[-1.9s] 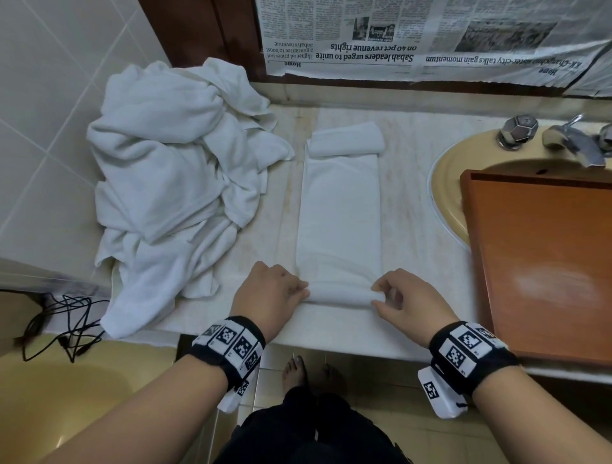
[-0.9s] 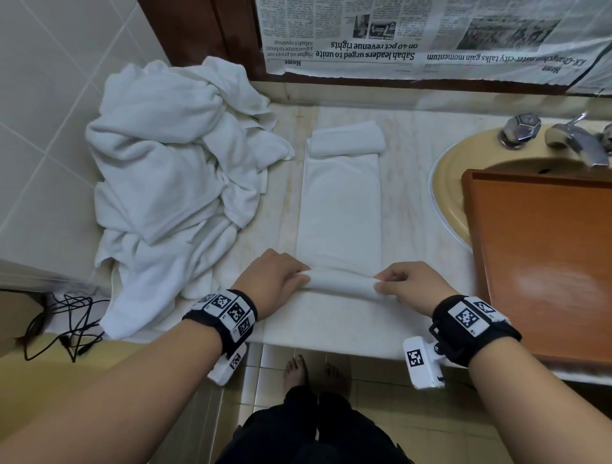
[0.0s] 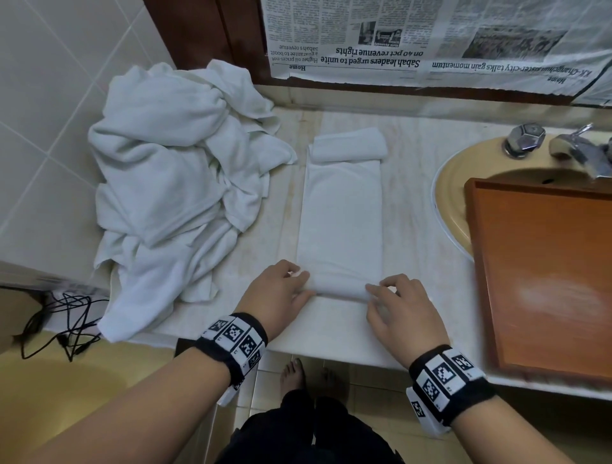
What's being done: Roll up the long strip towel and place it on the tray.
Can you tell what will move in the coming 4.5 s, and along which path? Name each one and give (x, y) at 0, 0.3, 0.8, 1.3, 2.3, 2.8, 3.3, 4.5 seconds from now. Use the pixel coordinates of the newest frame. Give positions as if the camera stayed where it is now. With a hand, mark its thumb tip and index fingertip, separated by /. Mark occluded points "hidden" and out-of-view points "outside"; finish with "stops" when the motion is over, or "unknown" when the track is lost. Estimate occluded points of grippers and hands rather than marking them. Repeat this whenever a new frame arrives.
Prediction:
white towel: (341, 218) (342, 216) (343, 216) (343, 211) (343, 207) (342, 205) (341, 219) (342, 221)
left hand: (310, 296)/(304, 283) (307, 299)/(305, 277) (311, 283)/(307, 272) (310, 268)/(307, 266) (308, 269)/(305, 262) (304, 282)/(304, 258) (307, 275)/(306, 264) (306, 256)/(296, 251)
right hand: (375, 310)/(371, 291) (378, 308)/(372, 287) (376, 297)/(372, 279) (376, 278)/(371, 270) (384, 277)/(378, 266) (377, 279)/(375, 253) (374, 285)/(372, 273) (371, 273)/(385, 266)

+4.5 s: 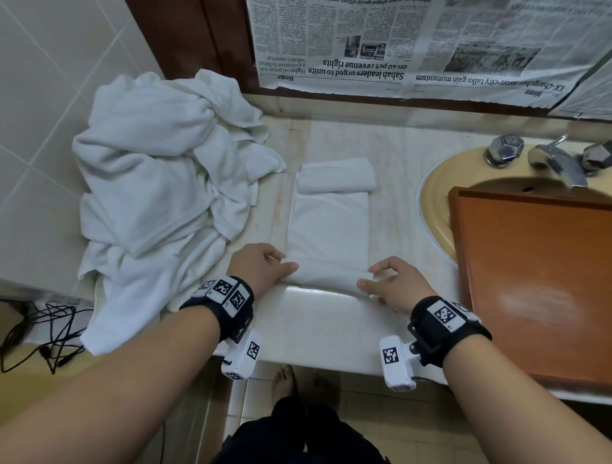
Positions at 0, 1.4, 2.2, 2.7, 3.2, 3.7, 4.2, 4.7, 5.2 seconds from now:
white towel: (330, 230) (327, 245) (326, 241) (326, 243) (327, 253) (326, 252) (325, 249) (327, 246) (327, 252)
left hand: (294, 264)/(284, 260) (291, 290)/(291, 277) (292, 269)/(291, 261) (293, 290)/(295, 261) (288, 286)/(294, 273) (287, 276)/(283, 277) (290, 267)/(278, 267) (300, 282)/(291, 260) (293, 275)/(287, 271)
right hand: (358, 281)/(372, 273) (357, 299)/(357, 284) (357, 281)/(358, 275) (354, 295)/(356, 267) (357, 300)/(355, 279) (357, 289)/(356, 283) (356, 278)/(364, 268) (354, 290)/(358, 263) (358, 285)/(358, 285)

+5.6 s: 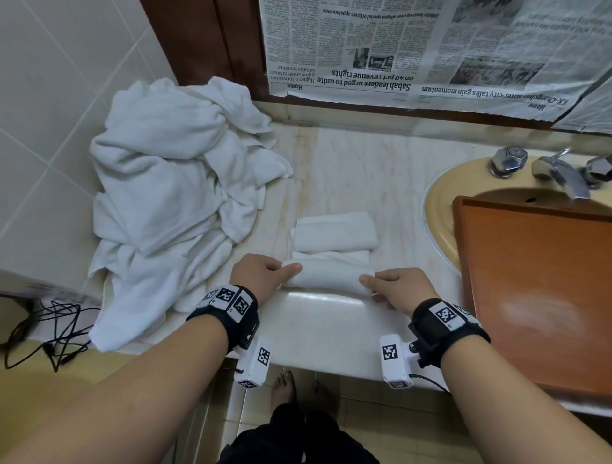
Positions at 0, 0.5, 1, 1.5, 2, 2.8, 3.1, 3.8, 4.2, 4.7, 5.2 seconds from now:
white towel: (331, 256) (334, 266) (338, 295) (339, 270) (336, 271) (338, 271) (339, 266) (339, 257) (338, 257) (339, 256) (341, 250)
left hand: (299, 264)/(271, 284) (305, 289)/(299, 262) (300, 321)/(298, 300) (300, 322)/(298, 298) (300, 322)/(298, 299) (296, 326)/(297, 293) (301, 309)/(304, 286) (303, 271)/(283, 293) (306, 276)/(299, 274) (309, 293)/(305, 269) (307, 259)/(302, 270)
right hand: (360, 277)/(369, 290) (360, 287)/(371, 300) (368, 267)/(388, 270) (364, 219)/(381, 196) (333, 265)/(334, 240) (368, 343)/(368, 314) (368, 324)/(365, 298) (370, 281)/(374, 279) (372, 292)/(370, 288) (369, 302)/(371, 277) (372, 275)/(370, 266)

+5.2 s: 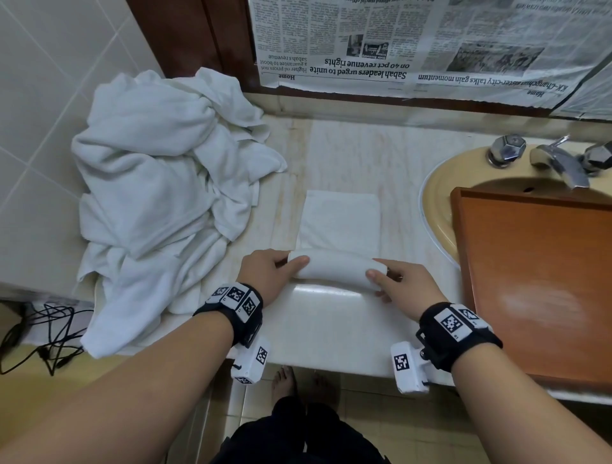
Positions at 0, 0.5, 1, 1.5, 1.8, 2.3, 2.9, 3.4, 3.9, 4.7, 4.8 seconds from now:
white towel: (338, 246) (339, 242) (339, 246) (338, 263) (339, 258) (338, 252) (337, 261) (337, 278) (338, 274) (342, 277) (342, 278)
left hand: (304, 256)/(299, 267) (307, 243)/(290, 251) (313, 279)/(305, 251) (305, 283)/(299, 265) (304, 260)/(298, 268) (310, 243)/(286, 262) (311, 294)/(299, 257) (302, 287)/(302, 271) (311, 253)/(282, 275) (308, 290)/(311, 261) (308, 286)/(311, 262)
right hand: (370, 271)/(368, 262) (373, 253)/(384, 252) (367, 274)/(376, 256) (370, 293)/(370, 287) (373, 271)/(379, 290) (374, 257)/(383, 260) (366, 283)/(377, 259) (369, 299)/(368, 289) (374, 274)/(380, 286) (370, 294)/(380, 270) (371, 290)/(379, 270)

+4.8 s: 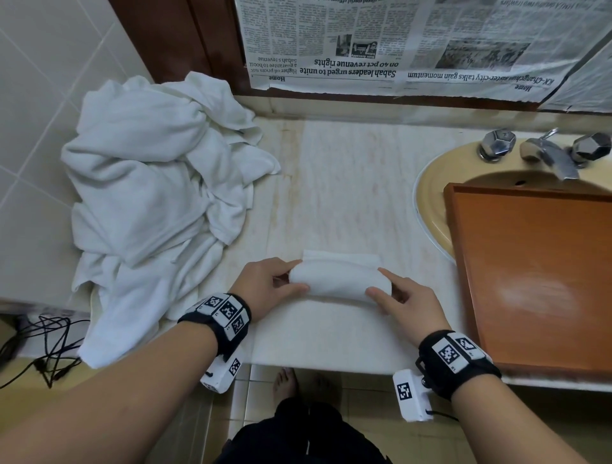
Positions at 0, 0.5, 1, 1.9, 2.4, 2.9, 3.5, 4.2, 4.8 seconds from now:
white towel: (339, 277) (341, 269) (339, 266) (344, 271) (343, 265) (358, 259) (474, 227) (495, 232) (487, 230)
left hand: (306, 286)/(308, 263) (304, 258)/(290, 286) (303, 257)/(300, 245) (314, 269)/(303, 282) (317, 258)/(313, 263) (321, 238)/(324, 227) (476, 172)/(454, 185) (506, 179)/(491, 187) (496, 181)/(474, 178)
right hand: (369, 288)/(376, 268) (375, 251)/(393, 277) (378, 251)/(383, 258) (378, 260)/(391, 279) (373, 249)/(377, 258) (393, 270)/(408, 268) (508, 247)/(517, 260) (510, 253)/(497, 255) (506, 248)/(497, 252)

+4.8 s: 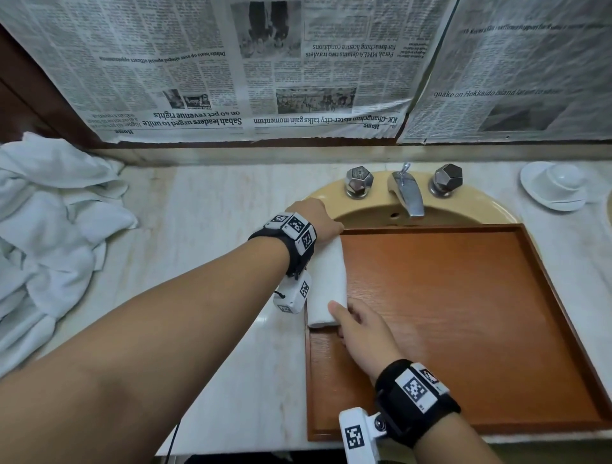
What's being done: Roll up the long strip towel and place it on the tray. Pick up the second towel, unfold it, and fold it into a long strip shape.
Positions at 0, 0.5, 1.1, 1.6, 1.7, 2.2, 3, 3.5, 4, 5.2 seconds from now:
left hand: (340, 225)/(323, 221) (333, 218)/(316, 225) (332, 210)/(314, 219) (267, 254)/(263, 261) (280, 269)/(277, 274) (310, 297)/(299, 283) outside outside outside unknown
right hand: (333, 301)/(329, 305) (334, 298)/(336, 293) (337, 295)/(333, 299) (343, 292)/(346, 280) (339, 290)/(344, 276) (337, 290)/(345, 272) outside outside outside outside

